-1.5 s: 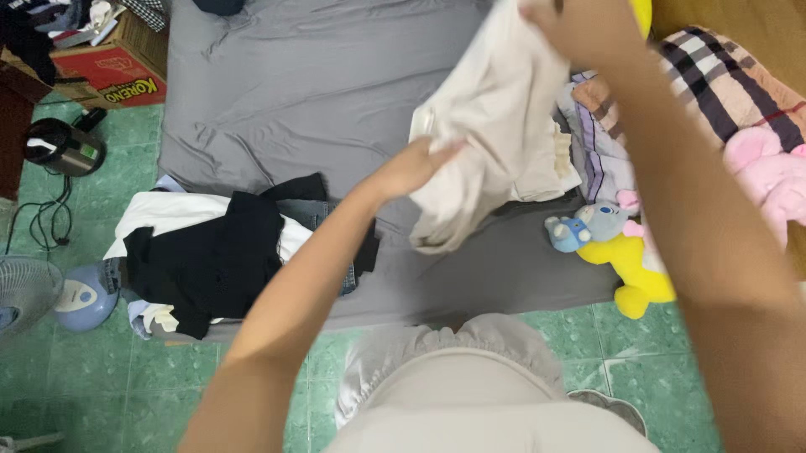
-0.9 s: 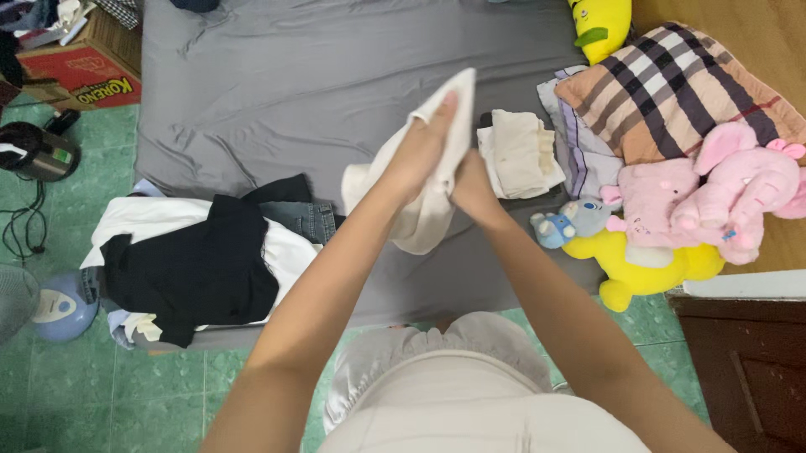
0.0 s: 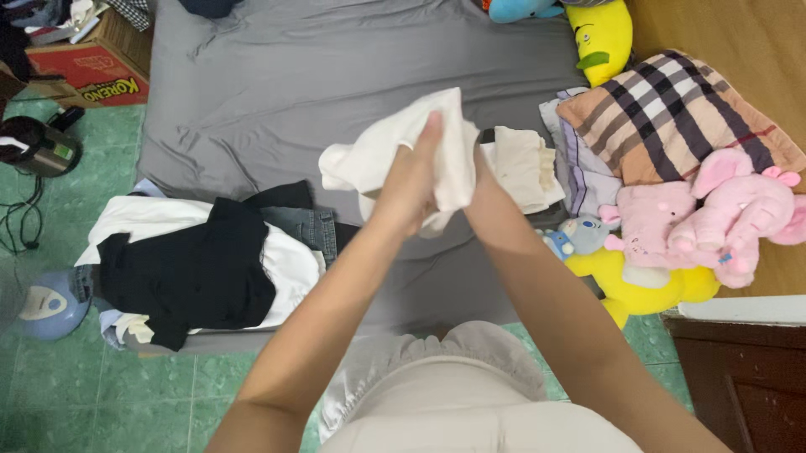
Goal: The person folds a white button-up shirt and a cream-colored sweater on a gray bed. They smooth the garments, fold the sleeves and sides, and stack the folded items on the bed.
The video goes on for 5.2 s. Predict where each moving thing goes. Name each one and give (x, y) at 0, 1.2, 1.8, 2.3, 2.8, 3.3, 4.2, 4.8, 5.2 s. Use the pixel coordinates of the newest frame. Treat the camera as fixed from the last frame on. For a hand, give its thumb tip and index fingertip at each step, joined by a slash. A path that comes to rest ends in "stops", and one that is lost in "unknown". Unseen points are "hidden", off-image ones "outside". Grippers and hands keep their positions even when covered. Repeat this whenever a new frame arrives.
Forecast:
cream short-sleeved top: (397, 154) (381, 158) (474, 149) (389, 181) (379, 183) (402, 109) (355, 154) (417, 170) (463, 136)
left hand: (425, 112)/(448, 128) (389, 117)/(395, 111) (360, 166)/(360, 165) (439, 95)/(422, 105) (288, 167)/(272, 141) (228, 133)/(219, 82) (353, 53)/(365, 53) (360, 99)/(358, 74) (425, 179)/(424, 145)
right hand: (440, 113)/(418, 118) (409, 117)/(414, 101) (526, 18)/(533, 22) (447, 130)/(435, 122) (463, 173)/(488, 140) (552, 40)/(555, 9) (389, 74)/(380, 48) (412, 74)/(414, 70) (517, 17)/(509, 27)

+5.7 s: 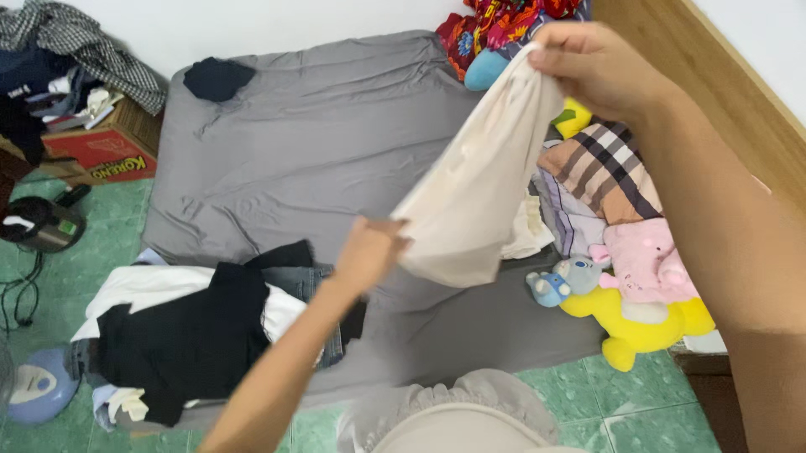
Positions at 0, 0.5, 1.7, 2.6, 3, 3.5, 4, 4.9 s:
cream short-sleeved top: (481, 189) (470, 188) (415, 227) (408, 252) (409, 254) (407, 256) (413, 255) (412, 270)
left hand: (403, 243)/(400, 233) (349, 182)/(335, 186) (359, 216)/(352, 220) (372, 274)/(365, 278) (376, 290)/(368, 299) (369, 303)/(362, 304) (342, 243)/(336, 251) (339, 250)/(326, 253)
right hand: (535, 59)/(533, 71) (573, 115)/(577, 124) (479, 186)/(488, 189) (453, 279)/(458, 284) (464, 288)/(474, 286) (436, 294)/(432, 282) (425, 288)/(424, 280) (426, 288)/(425, 278)

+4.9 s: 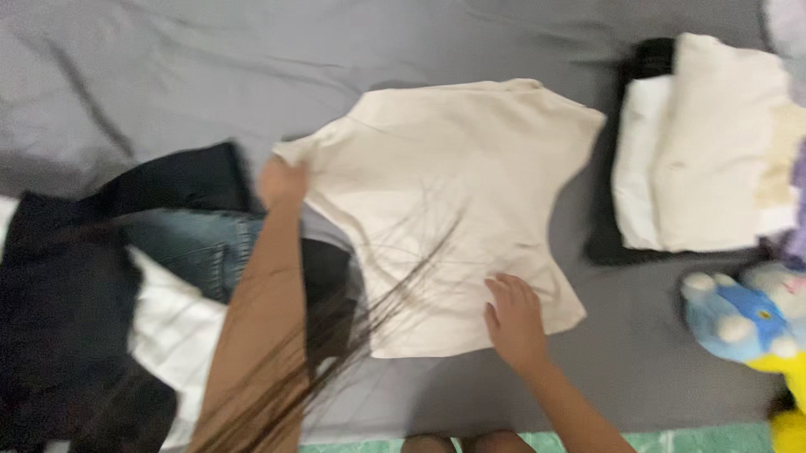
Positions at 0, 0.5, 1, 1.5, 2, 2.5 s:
cream short-sleeved top: (453, 214) (459, 196) (513, 224) (539, 205) (516, 239) (530, 255)
left hand: (310, 161)/(286, 162) (297, 147)/(293, 150) (428, 101)/(409, 93) (509, 182)/(491, 177) (476, 343)/(466, 347) (460, 291)/(462, 287)
right hand: (487, 306)/(488, 282) (389, 330)/(395, 325) (493, 348)/(493, 348) (601, 313)/(599, 317) (564, 350)/(561, 353) (580, 310)/(566, 309)

